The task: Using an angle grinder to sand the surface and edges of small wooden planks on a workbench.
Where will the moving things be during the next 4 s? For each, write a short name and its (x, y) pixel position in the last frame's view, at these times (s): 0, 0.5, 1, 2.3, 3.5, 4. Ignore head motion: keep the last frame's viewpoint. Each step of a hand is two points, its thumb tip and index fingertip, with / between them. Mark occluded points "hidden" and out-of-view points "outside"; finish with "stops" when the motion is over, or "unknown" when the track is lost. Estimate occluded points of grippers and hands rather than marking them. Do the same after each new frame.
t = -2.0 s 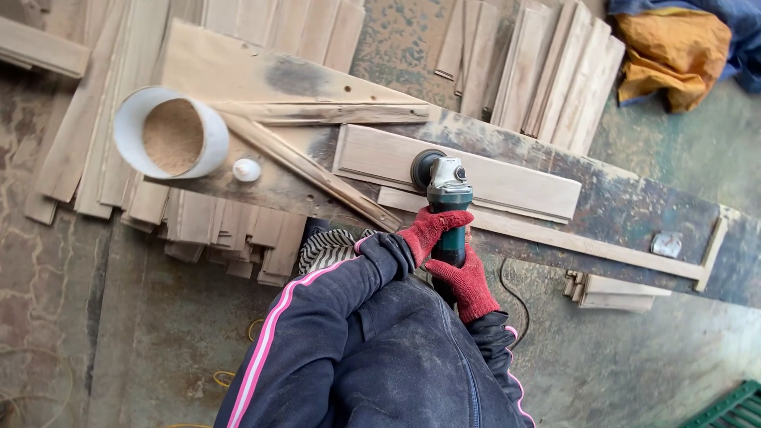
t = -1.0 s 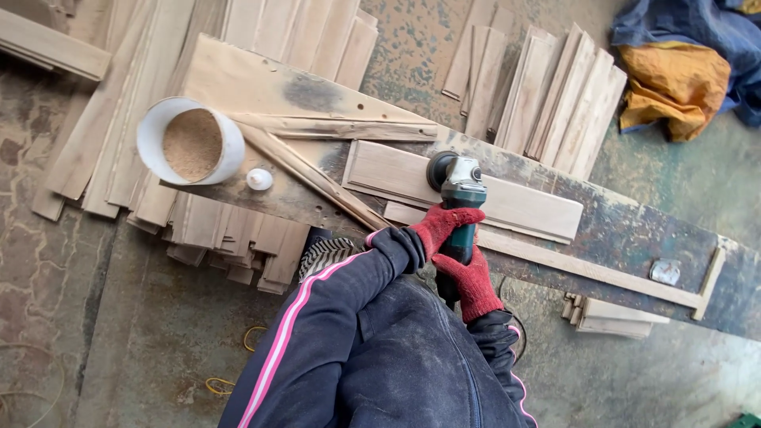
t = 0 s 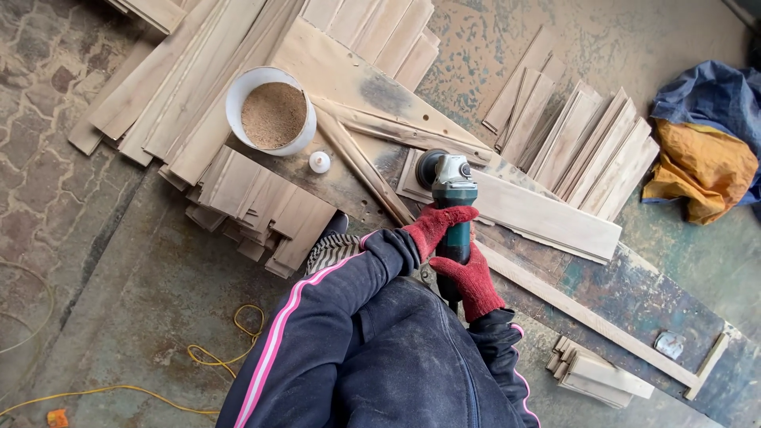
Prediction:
teal and silver angle grinder: (452, 210) (473, 216) (452, 209) (452, 204) (444, 222) (499, 233)
left hand: (479, 214)/(469, 210) (496, 225)/(485, 221) (481, 212)/(469, 210) (485, 203)/(470, 202) (474, 223)/(456, 216) (523, 241)/(510, 234)
right hand: (420, 260)/(444, 251) (434, 265)/(458, 259) (420, 261)/(444, 251) (418, 254)/(443, 245) (415, 270)/(440, 260) (457, 270)/(477, 268)

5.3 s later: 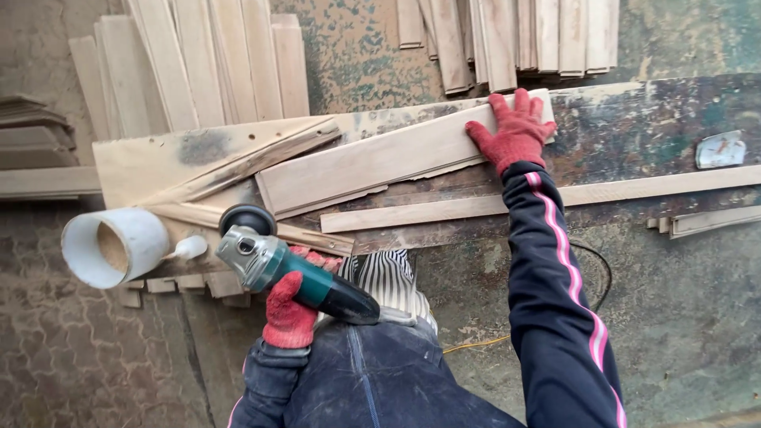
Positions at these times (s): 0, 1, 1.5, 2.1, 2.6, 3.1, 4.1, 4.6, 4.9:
teal and silver angle grinder: (297, 275) (333, 251) (388, 229) (377, 221) (351, 216) (321, 215) (386, 198) (373, 200) (346, 208)
wide pale grooved wooden plank: (404, 155) (369, 192) stops
left hand: (298, 267)/(302, 247) (353, 253)/(350, 229) (402, 239)/(404, 224) (391, 225)/(393, 215) (365, 217)/(367, 209) (338, 213)/(345, 204) (407, 210)/(404, 198) (397, 213)/(396, 199) (372, 217)/(374, 203)
right hand: (469, 123)/(492, 97) (454, 204)/(489, 179) (374, 288)/(403, 273) (362, 277)/(387, 266) (336, 276)/(362, 261) (308, 276)/(336, 259) (372, 254)/(396, 237) (358, 257)/(381, 243) (327, 268)/(351, 252)

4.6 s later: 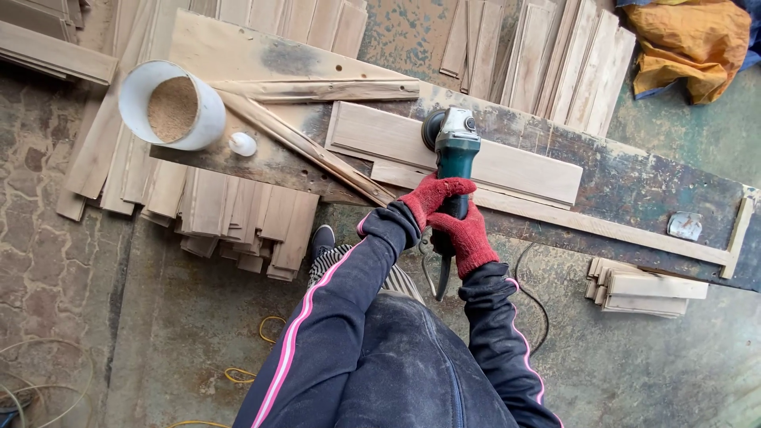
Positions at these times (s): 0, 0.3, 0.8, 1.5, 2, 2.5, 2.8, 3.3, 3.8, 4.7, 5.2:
teal and silver angle grinder: (453, 168) (430, 165) (377, 161) (378, 160) (369, 156) (448, 173) (415, 163) (418, 161) (481, 185) (470, 190) (490, 195)
left hand: (473, 186)/(462, 178) (451, 182)/(442, 175) (399, 176)/(395, 170) (398, 175)/(395, 170) (386, 170)/(383, 165) (462, 190)/(453, 182) (431, 176)/(423, 169) (434, 173)/(425, 166) (492, 205)/(481, 194) (486, 215)/(473, 203) (505, 218)/(497, 210)
right hand: (429, 214)/(449, 209) (402, 214)/(424, 207) (351, 214)/(375, 205) (350, 214)/(377, 204) (343, 217)/(370, 200) (410, 222)/(434, 216) (386, 216)/(410, 206) (389, 218)/(412, 204) (445, 231)/(466, 225) (436, 237)/(457, 227) (465, 247)/(475, 230)

